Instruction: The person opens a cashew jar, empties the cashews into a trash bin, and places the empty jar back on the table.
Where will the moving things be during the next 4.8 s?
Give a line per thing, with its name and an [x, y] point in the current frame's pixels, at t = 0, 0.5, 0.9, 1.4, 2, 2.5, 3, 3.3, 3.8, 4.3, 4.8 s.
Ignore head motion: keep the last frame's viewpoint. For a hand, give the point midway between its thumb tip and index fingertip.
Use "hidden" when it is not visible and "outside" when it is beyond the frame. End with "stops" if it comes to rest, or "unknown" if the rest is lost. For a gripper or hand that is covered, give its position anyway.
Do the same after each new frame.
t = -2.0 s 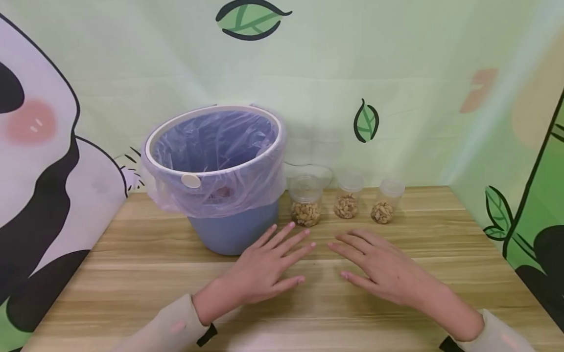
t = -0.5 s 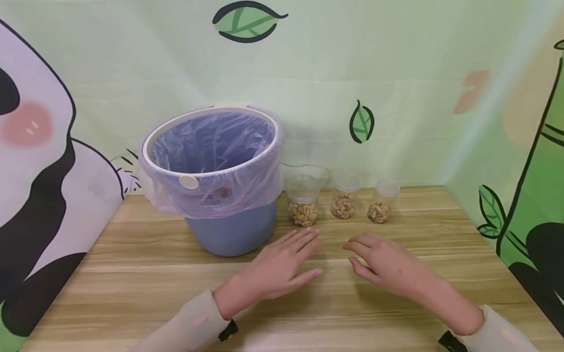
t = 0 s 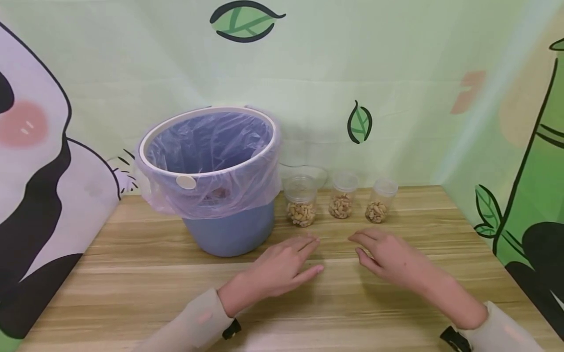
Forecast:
left hand: [315, 247] [317, 248] [321, 243] [330, 236] [338, 230] [347, 228] [352, 216] [357, 211] [365, 204] [370, 205] [370, 211]
right hand: [344, 239] [349, 233] [355, 226] [360, 215] [372, 203] [373, 195] [370, 183] [369, 182] [369, 180] [366, 188] [365, 198]

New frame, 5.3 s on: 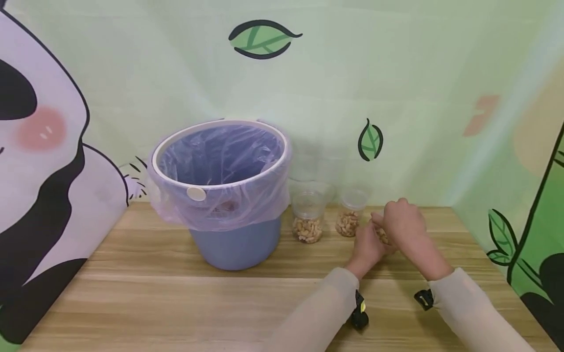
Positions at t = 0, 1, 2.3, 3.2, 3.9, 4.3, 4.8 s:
right hand: [372, 218] [366, 212] [366, 212] [368, 200] [368, 212] [364, 206] [367, 208]

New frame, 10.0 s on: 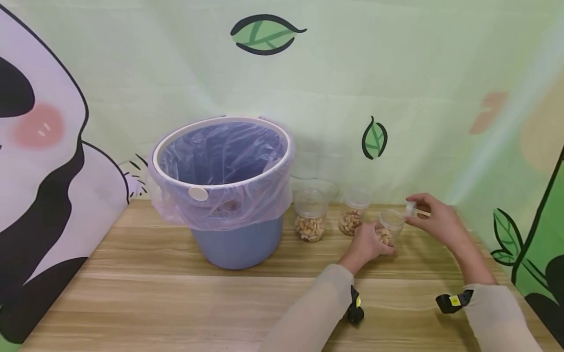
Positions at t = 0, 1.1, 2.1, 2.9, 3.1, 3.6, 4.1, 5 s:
small clear cashew jar: [388, 229] [388, 229] [392, 231] [388, 238] [383, 237] [375, 239] [354, 239] [323, 239]
clear plastic jar lid: [411, 209] [411, 234] [411, 236] stops
left hand: [381, 234] [381, 234] [383, 232] [381, 235] [379, 235] [370, 240] [352, 241] [321, 246]
right hand: [392, 205] [397, 229] [397, 232] [396, 230] [397, 230] [398, 235] [399, 225] [374, 203]

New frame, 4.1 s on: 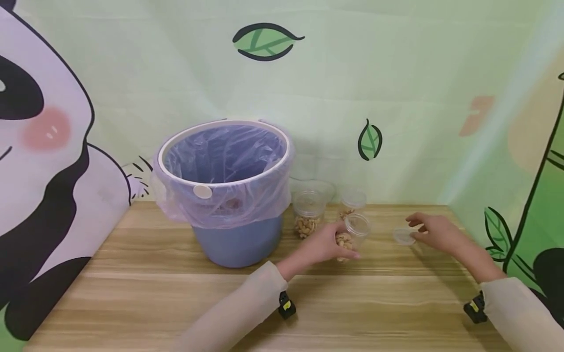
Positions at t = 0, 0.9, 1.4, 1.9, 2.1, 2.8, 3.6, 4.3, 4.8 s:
small clear cashew jar: [352, 237] [322, 237] [285, 233] [229, 213] [208, 186] [205, 155] [198, 149] [203, 140] [209, 128]
left hand: [349, 239] [319, 243] [288, 241] [242, 225] [224, 199] [221, 167] [215, 162] [218, 156] [219, 141]
right hand: [395, 223] [370, 202] [343, 190] [305, 172] [296, 163] [282, 159] stops

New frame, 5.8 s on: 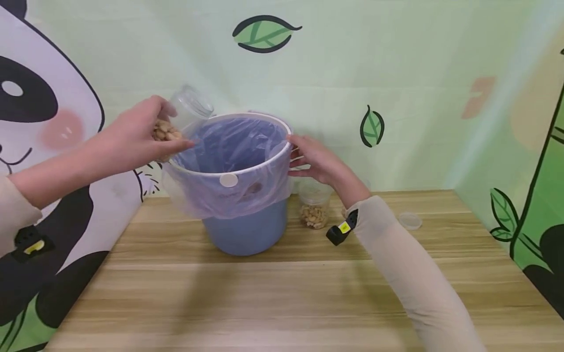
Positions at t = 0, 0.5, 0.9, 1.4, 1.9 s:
small clear cashew jar: [181, 117] [186, 115] [205, 123] [208, 127] [211, 123]
left hand: [189, 133] [188, 131] [205, 136] [206, 134] [207, 129]

